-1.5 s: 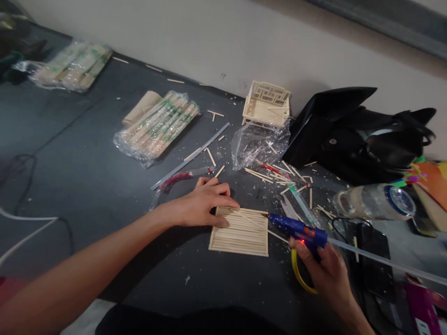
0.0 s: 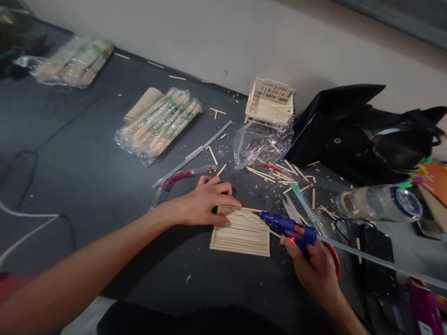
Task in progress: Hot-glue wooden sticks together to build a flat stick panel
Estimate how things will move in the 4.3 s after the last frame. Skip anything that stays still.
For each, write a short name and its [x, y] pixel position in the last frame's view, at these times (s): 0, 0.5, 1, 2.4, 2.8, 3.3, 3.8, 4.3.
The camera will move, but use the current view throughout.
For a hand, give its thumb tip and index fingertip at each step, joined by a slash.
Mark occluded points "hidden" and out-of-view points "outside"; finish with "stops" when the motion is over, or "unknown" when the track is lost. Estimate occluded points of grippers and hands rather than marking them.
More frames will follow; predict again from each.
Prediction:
blue hot glue gun: [291, 229] [289, 228] [284, 227] [274, 231] [264, 227] [277, 227] [278, 227] [290, 231]
right hand: [285, 238]/[282, 237] [283, 237]/[276, 230] [279, 236]/[271, 233] [269, 235]/[266, 228] [258, 233]/[257, 224] [271, 232]/[271, 223] [272, 232]/[272, 223] [284, 237]/[283, 227]

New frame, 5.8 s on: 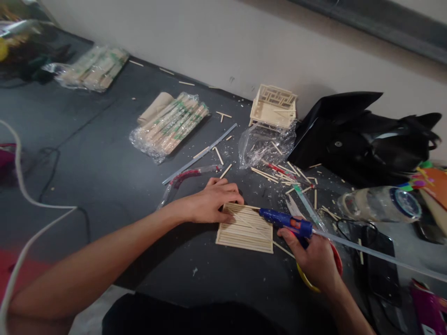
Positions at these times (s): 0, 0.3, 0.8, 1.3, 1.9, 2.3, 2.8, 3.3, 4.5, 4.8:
blue hot glue gun: [288, 222] [282, 221] [299, 225] [305, 230] [303, 227] [303, 224] [299, 223] [280, 220] [270, 218] [299, 227]
right hand: [282, 226]/[282, 228] [277, 226]/[276, 223] [292, 228]/[292, 232] [302, 238]/[297, 231] [296, 230]/[298, 233] [294, 229]/[294, 237] [291, 227]/[291, 236] [274, 224]/[273, 226] [265, 222]/[265, 220] [293, 235]/[292, 227]

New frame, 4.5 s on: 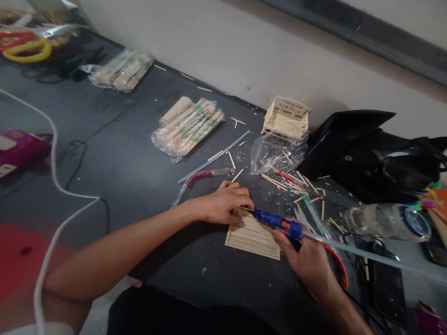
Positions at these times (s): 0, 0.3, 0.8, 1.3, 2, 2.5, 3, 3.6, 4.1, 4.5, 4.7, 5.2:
blue hot glue gun: [280, 224] [310, 236] [316, 245] [315, 239] [316, 244] [319, 244] [314, 241] [359, 240] [380, 249] [404, 258] [419, 265] [419, 265]
long wooden stick: [274, 243] [274, 243] [274, 243] [274, 243] [274, 243] [274, 243] [274, 243] [274, 243] [274, 243] [274, 243] [274, 243] [271, 227]
right hand: [276, 228]/[274, 226] [302, 244]/[300, 236] [305, 252]/[305, 243] [307, 246]/[303, 240] [303, 251]/[302, 242] [310, 254]/[308, 244] [305, 253]/[304, 243] [350, 246]/[344, 247] unknown

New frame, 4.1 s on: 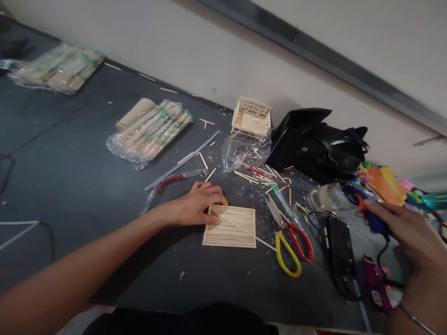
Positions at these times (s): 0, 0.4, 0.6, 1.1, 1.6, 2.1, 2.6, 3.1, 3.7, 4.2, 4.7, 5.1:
blue hot glue gun: [330, 217] [350, 218] [361, 218] stops
red and yellow scissors: [286, 229] [286, 229] [286, 229] [286, 229] [286, 229] [286, 229] [286, 229] [286, 229] [286, 229] [285, 232] [288, 270] [273, 258]
long wooden stick: [249, 234] [249, 234] [249, 234] [245, 220] [245, 217] [245, 214] [245, 213] [246, 209] stops
left hand: [220, 221]/[223, 212] [221, 223]/[226, 207] [223, 224]/[226, 206] [221, 225]/[222, 211] [219, 226]/[221, 212] [219, 225]/[222, 213] [222, 216]/[222, 213] [220, 208]/[221, 213] [245, 209]/[245, 212] stops

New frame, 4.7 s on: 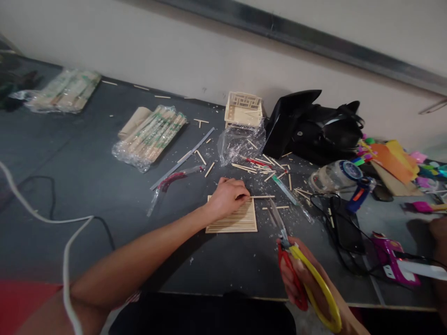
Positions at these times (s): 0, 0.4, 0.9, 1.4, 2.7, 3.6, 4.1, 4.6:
red and yellow scissors: [288, 247] [273, 238] [271, 237] [271, 240] [259, 211] [259, 212] [258, 211] [273, 213]
long wooden stick: [247, 197] [246, 197] [247, 197] [250, 195] [245, 183] [247, 186] [247, 189] [236, 195]
left hand: [245, 196]/[248, 201] [245, 195]/[247, 200] [245, 196]/[248, 201] [249, 195]/[248, 199] [246, 184]/[241, 194] [247, 186]/[240, 198] [246, 188]/[243, 196] [252, 198]/[254, 201]
right hand: [290, 258]/[278, 245] [270, 239]/[266, 244] [267, 236]/[267, 243] [260, 243]/[260, 245] [258, 215]/[252, 209] [262, 218]/[254, 210] [259, 211]/[251, 203] [272, 212]/[268, 205]

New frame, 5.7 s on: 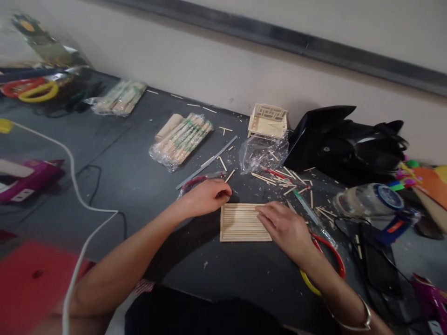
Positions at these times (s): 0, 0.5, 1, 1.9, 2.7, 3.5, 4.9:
left hand: [225, 195]/[230, 198] [221, 199]/[228, 205] [225, 206]/[229, 210] [234, 201]/[239, 207] [229, 196]/[230, 201] [225, 195]/[229, 197] [249, 202]/[251, 203]
right hand: [261, 212]/[253, 210] [254, 206]/[255, 214] [250, 204]/[253, 213] [268, 203]/[264, 207] [268, 207]/[264, 212] [268, 207]/[266, 215] [261, 215]/[256, 214]

